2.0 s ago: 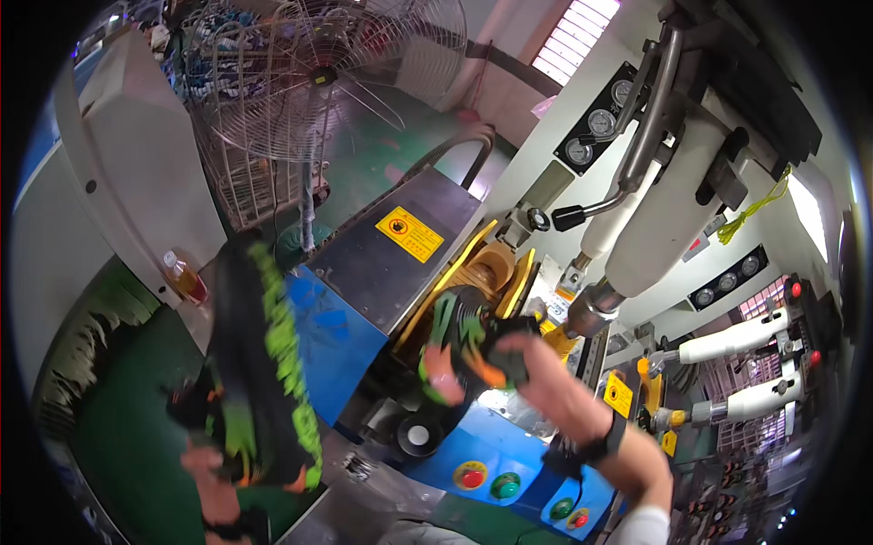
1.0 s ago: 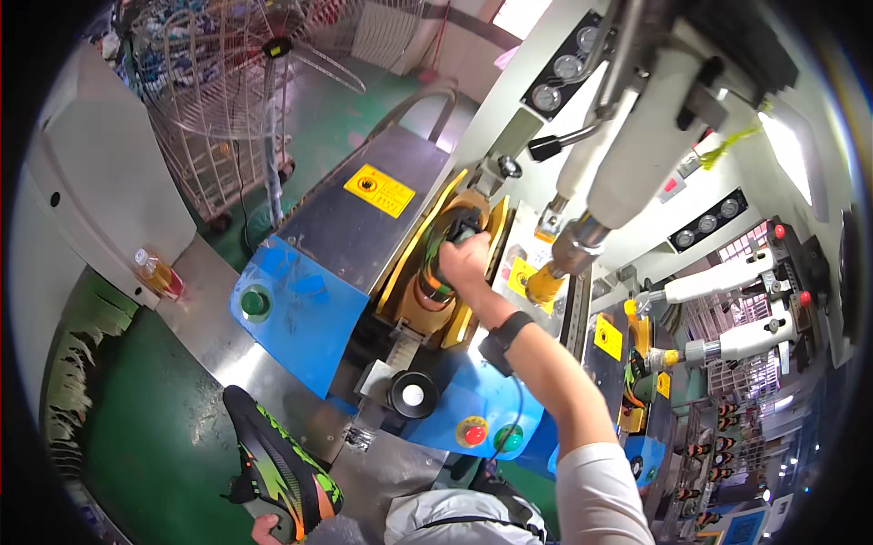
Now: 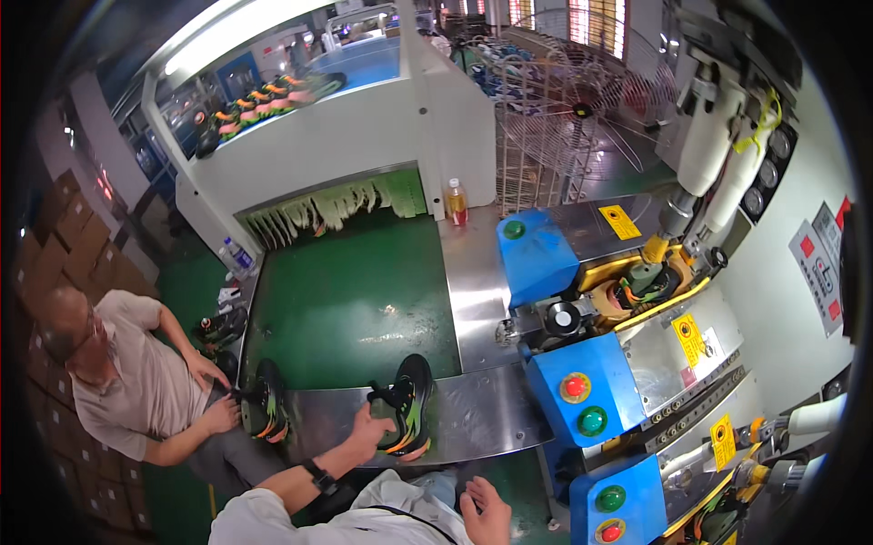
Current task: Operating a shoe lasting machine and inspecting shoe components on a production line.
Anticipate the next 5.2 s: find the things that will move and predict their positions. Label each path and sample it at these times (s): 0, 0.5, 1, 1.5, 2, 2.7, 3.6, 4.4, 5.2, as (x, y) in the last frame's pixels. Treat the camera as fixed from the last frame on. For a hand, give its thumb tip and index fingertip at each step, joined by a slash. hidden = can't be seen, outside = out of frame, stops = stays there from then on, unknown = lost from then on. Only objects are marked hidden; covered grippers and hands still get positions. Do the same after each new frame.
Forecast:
black and green sneaker: (408, 406) (409, 398) (411, 397) (405, 394) (405, 394) (430, 397) (293, 428) stops
black and green sneaker: (716, 525) (716, 525) (716, 525) (719, 522) outside (455, 407) (334, 410) stops
black and green sneaker: hidden hidden hidden hidden hidden (309, 231) (309, 231) (309, 231) (371, 330)
left hand: (393, 425)/(388, 405) (403, 419)/(405, 393) (412, 413)/(423, 392) (430, 500)/(448, 484) (414, 462)/(422, 448) (405, 424)/(395, 395) (336, 418)/(331, 399) (330, 319)/(320, 310) (345, 309)/(338, 310)
right hand: (463, 502)/(472, 484) (425, 465)/(435, 452) outside (725, 532)/(727, 529) outside (452, 430)/(475, 412) (360, 437)/(367, 425) (339, 273)/(341, 263) (397, 335)/(412, 342)

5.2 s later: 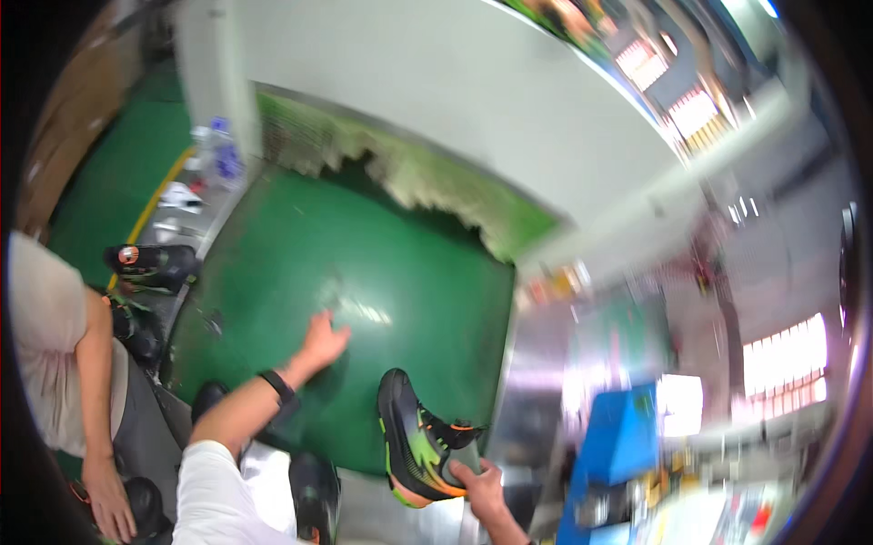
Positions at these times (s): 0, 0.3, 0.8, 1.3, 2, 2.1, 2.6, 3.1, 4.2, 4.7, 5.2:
black and green sneaker: (423, 447) (535, 538) outside outside outside outside outside stops
black and green sneaker: hidden hidden hidden hidden hidden hidden hidden hidden hidden (434, 279) outside
left hand: (348, 331)/(331, 316) (482, 492)/(472, 458) outside outside outside outside outside outside (347, 348)/(339, 323) (336, 343)/(328, 322) (419, 506)/(424, 502)
right hand: (454, 462)/(457, 462) outside outside outside outside outside outside outside (497, 220)/(503, 207) (435, 295)/(461, 291) outside

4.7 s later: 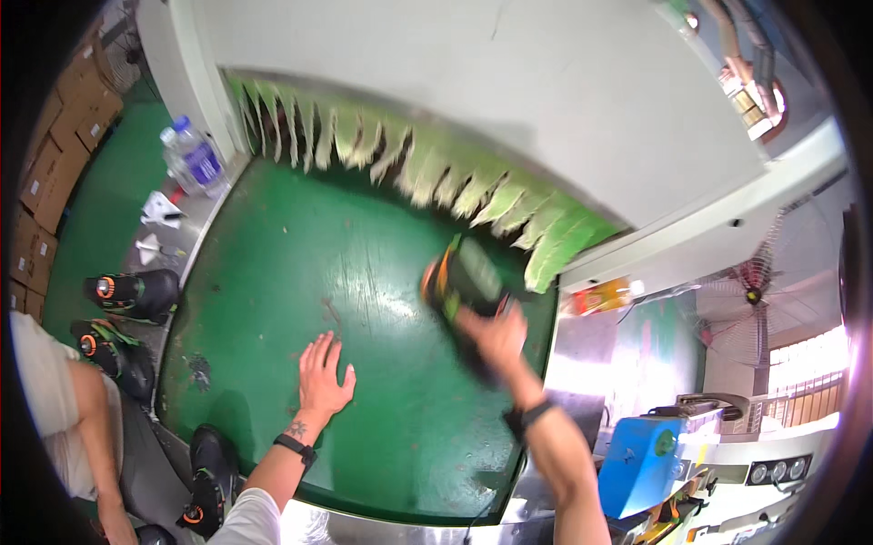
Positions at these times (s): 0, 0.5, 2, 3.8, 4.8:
black and green sneaker: (694, 499) (694, 499) (641, 449) outside (280, 500)
black and green sneaker: (467, 297) outside (678, 536) (693, 517) (693, 517)
left hand: (350, 367)/(340, 343) outside (608, 471)/(629, 440) outside outside/(281, 527)
right hand: (467, 315)/(498, 307) outside outside outside outside

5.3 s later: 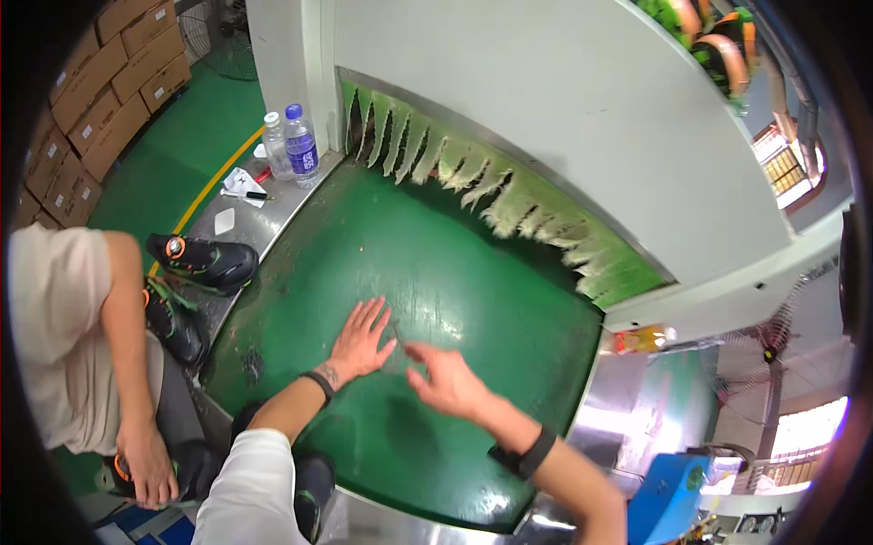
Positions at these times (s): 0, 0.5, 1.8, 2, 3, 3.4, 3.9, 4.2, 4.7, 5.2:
left hand: (393, 339)/(387, 306) (382, 344)/(377, 311) (536, 541)/(543, 496) outside outside unknown
right hand: (411, 370)/(411, 344) (432, 148)/(432, 154) outside outside unknown

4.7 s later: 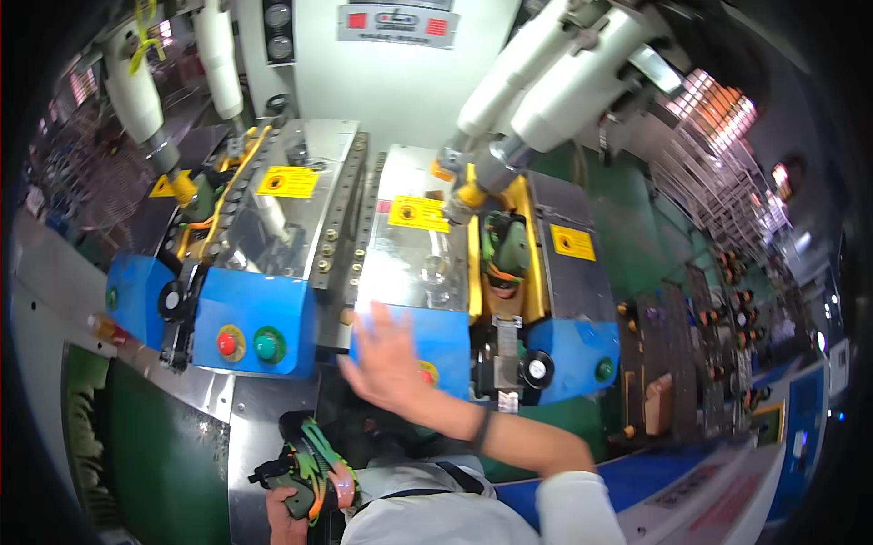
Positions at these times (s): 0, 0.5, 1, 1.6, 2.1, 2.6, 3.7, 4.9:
black and green sneaker: (311, 467) (291, 510) (263, 510) (254, 542) outside stops
black and green sneaker: (199, 204) (199, 204) (199, 204) (199, 204) (199, 204) (199, 204) outside (229, 543)
left hand: (293, 491)/(291, 468) (287, 537)/(269, 527) (278, 540)/(254, 529) outside (342, 503)/(329, 485) (194, 275)/(162, 249) outside outside
right hand: (346, 361)/(358, 312) (325, 487)/(315, 474) (330, 463)/(327, 456) (305, 492)/(296, 485) (427, 460)/(421, 447) (413, 440)/(415, 431) (375, 453)/(370, 447) (266, 508)/(261, 501)

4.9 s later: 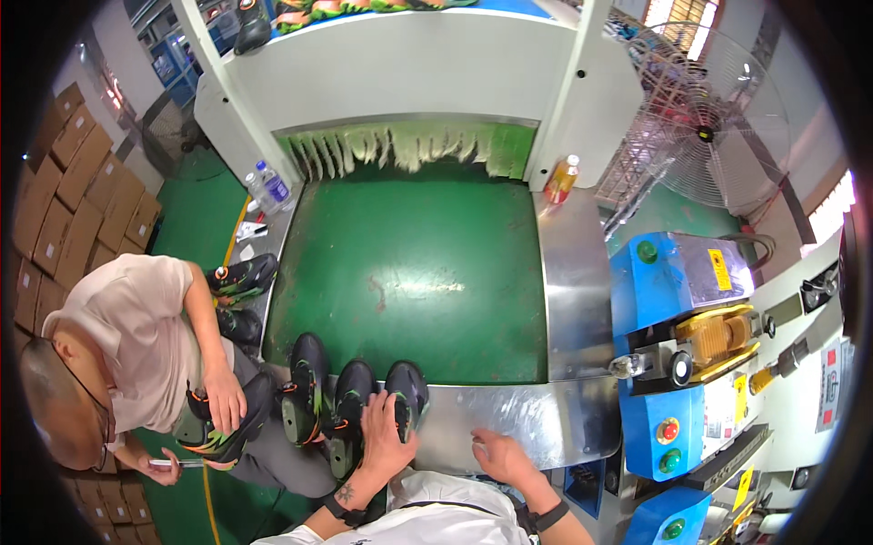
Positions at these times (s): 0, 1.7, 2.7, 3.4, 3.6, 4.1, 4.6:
black and green sneaker: hidden (455, 196) (627, 471) (723, 366) (721, 355) (715, 344) (718, 341)
left hand: (407, 429)/(391, 397) (409, 275)/(402, 256) (566, 467)/(585, 437) (530, 426)/(540, 414) (527, 437)/(536, 419) stops
right hand: (477, 447)/(476, 434) (466, 210)/(480, 197) (582, 523)/(612, 493) (727, 408)/(724, 401) (737, 362)/(733, 362) (730, 352)/(734, 365) (716, 345)/(726, 353)

